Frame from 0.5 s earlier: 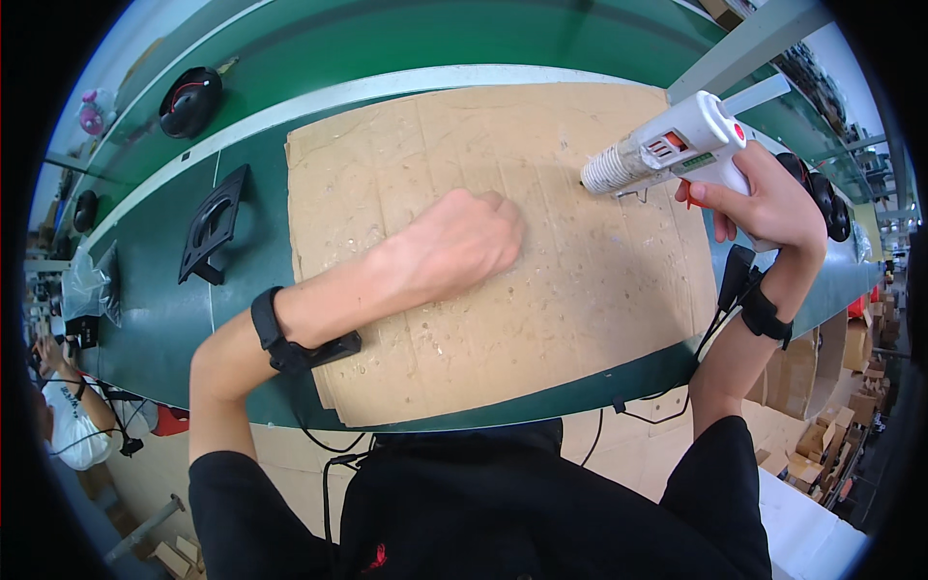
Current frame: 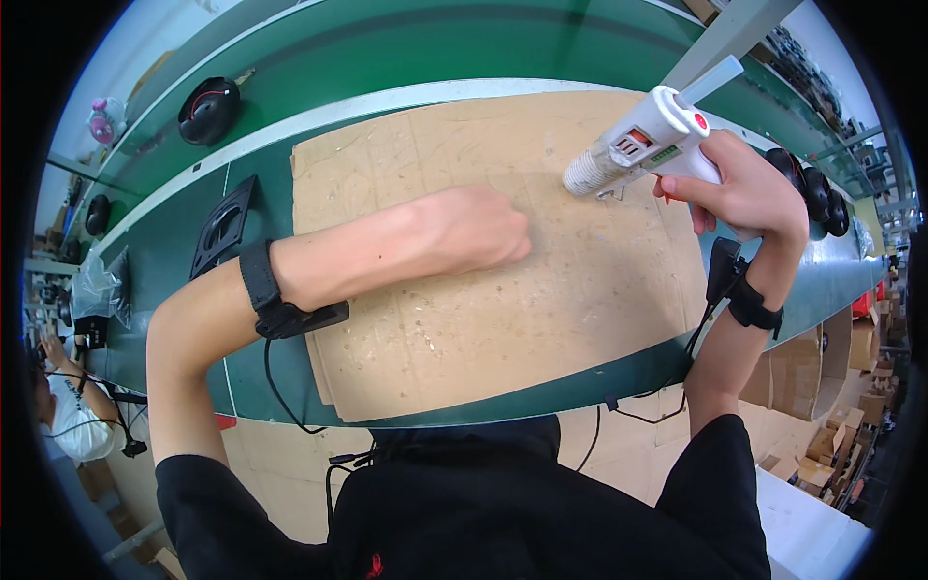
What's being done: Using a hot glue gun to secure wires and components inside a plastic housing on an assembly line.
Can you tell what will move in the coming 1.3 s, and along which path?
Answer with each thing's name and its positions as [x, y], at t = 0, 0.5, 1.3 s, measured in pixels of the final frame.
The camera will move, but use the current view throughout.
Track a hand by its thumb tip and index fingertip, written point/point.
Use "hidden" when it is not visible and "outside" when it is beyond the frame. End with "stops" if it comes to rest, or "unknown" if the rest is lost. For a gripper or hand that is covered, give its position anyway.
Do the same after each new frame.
left hand: [484, 247]/[474, 244] [461, 240]/[458, 227] [268, 52]/[259, 57]

